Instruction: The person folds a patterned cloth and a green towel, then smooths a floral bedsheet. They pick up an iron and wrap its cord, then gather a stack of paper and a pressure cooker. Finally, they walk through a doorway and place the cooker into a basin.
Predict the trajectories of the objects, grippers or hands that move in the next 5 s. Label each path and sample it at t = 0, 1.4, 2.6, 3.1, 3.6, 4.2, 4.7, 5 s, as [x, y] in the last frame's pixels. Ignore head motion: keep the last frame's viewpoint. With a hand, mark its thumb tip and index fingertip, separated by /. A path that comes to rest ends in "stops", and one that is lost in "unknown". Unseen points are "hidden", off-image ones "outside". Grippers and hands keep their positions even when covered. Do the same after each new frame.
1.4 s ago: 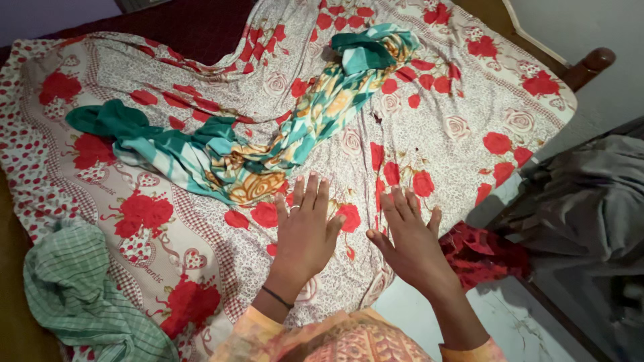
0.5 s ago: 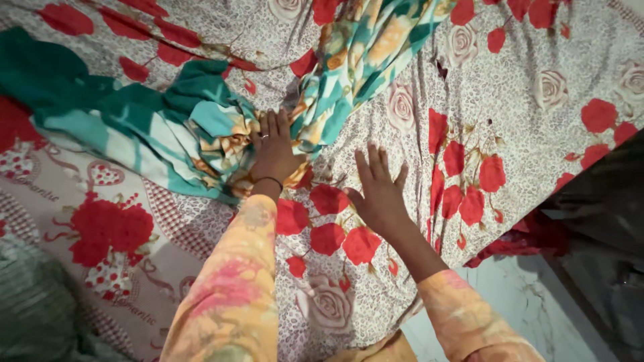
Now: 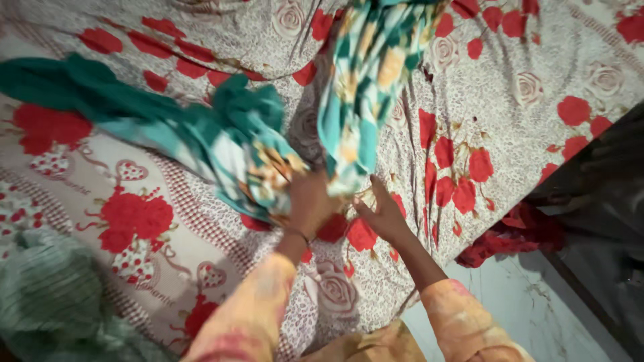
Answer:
teal and orange patterned cloth: [297, 166] outside outside outside outside outside stops
left hand: [343, 197]/[331, 182] outside outside outside unknown
right hand: [356, 201]/[373, 176] outside unknown

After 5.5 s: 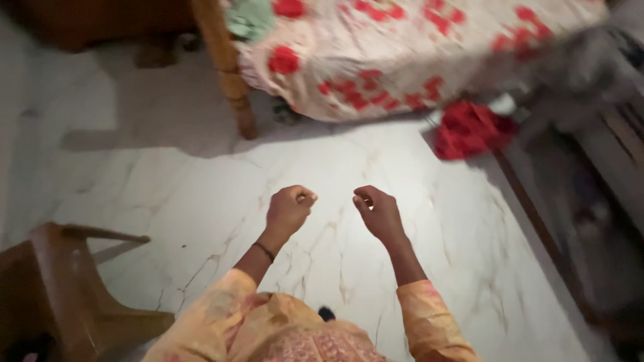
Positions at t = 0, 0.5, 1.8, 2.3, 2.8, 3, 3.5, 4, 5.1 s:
green checked towel: [250, 18] [250, 18] outside outside outside [288, 22] [358, 122] [481, 119] outside
left hand: [315, 198]/[312, 203] [199, 73]/[200, 82] outside outside outside outside [336, 91]/[359, 91] [445, 101]/[448, 109] [592, 29]/[586, 31]
right hand: [354, 198]/[356, 193] [248, 87]/[249, 85] outside outside outside [285, 23]/[304, 25] [369, 81]/[369, 80] [549, 95]/[561, 101] outside

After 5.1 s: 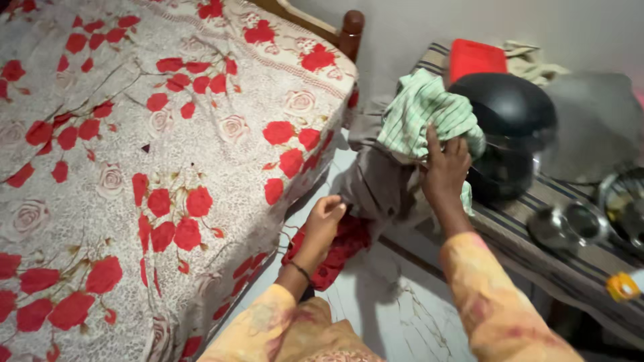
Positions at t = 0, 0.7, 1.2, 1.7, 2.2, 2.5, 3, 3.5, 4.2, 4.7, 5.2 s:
green checked towel: [428, 121] [421, 159] stops
red patterned cloth bag: [337, 249] [337, 249] [337, 249] [328, 238] [334, 246] [335, 241] [333, 242] [334, 262] [361, 305] outside outside
left hand: [342, 207]/[339, 199] [313, 224]/[310, 220] [305, 269]/[302, 268] [304, 258]/[296, 247] [303, 242]/[297, 237] [306, 250]/[300, 254] [297, 228]/[301, 226] [299, 246]/[312, 239] [331, 330]/[375, 300] [419, 309]/[420, 315] [450, 313]/[469, 338]
right hand: [423, 168]/[429, 132] [369, 214]/[368, 205] [366, 280]/[368, 276] [334, 277]/[331, 268] [353, 301]/[350, 299] [354, 275]/[370, 273] [350, 286]/[350, 286] [372, 298]/[369, 296] [405, 286]/[423, 265] [567, 329]/[537, 339] outside

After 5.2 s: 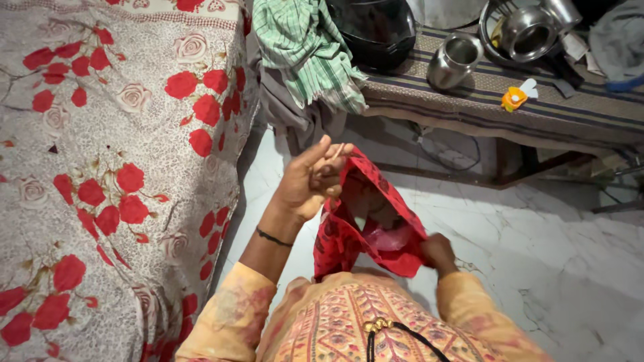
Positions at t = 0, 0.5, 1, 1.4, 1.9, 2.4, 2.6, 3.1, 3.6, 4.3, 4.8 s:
red patterned cloth bag: [364, 221] [368, 205] [416, 189] [504, 231] outside outside outside outside outside hidden hidden
left hand: [324, 138]/[347, 153] [303, 139]/[319, 147] [467, 221]/[458, 212] [541, 206]/[537, 210] outside outside outside outside outside [541, 225]/[532, 220] outside
right hand: [414, 244]/[429, 237] [450, 194]/[449, 208] [430, 202]/[423, 214] [497, 230]/[497, 237] outside outside outside [635, 119]/[633, 121] outside [527, 216]/[519, 212] outside

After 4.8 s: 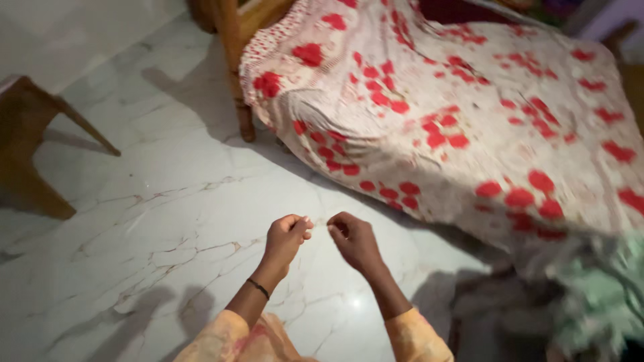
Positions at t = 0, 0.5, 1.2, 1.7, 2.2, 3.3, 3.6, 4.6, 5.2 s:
white bedsheet with red roses: [453, 116] [453, 116] [453, 116] [453, 116] [453, 116] [401, 23] [404, 24] [402, 33] [400, 20]
left hand: [306, 218]/[312, 228] [259, 97]/[264, 107] outside outside outside outside outside outside outside
right hand: [331, 226]/[332, 224] [264, 102]/[267, 103] outside outside outside outside outside outside outside

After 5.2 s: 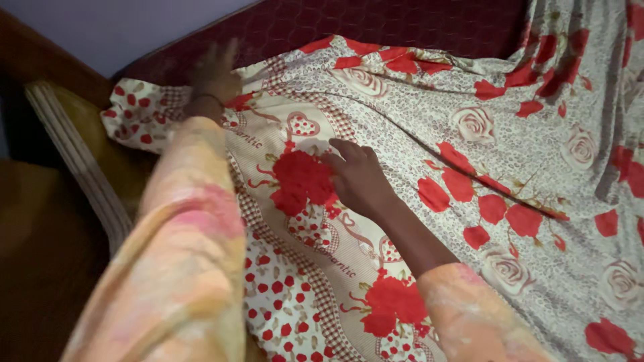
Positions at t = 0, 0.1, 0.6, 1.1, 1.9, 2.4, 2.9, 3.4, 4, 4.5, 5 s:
white bedsheet with red roses: [443, 186] [441, 184] [431, 152] [448, 158] [434, 182] [398, 244] [393, 246] [330, 229] [312, 233] [313, 260] [365, 276]
left hand: [234, 80]/[228, 51] [260, 90]/[246, 42] [137, 50]/[118, 40] [249, 113]/[248, 79] [183, 1]/outside [303, 327]/[350, 306] [247, 337]/[245, 334] outside outside outside outside
right hand: [336, 178]/[324, 159] [339, 183]/[327, 163] [330, 198]/[320, 186] [330, 199]/[319, 181] [285, 248]/[267, 212] outside outside outside outside outside outside

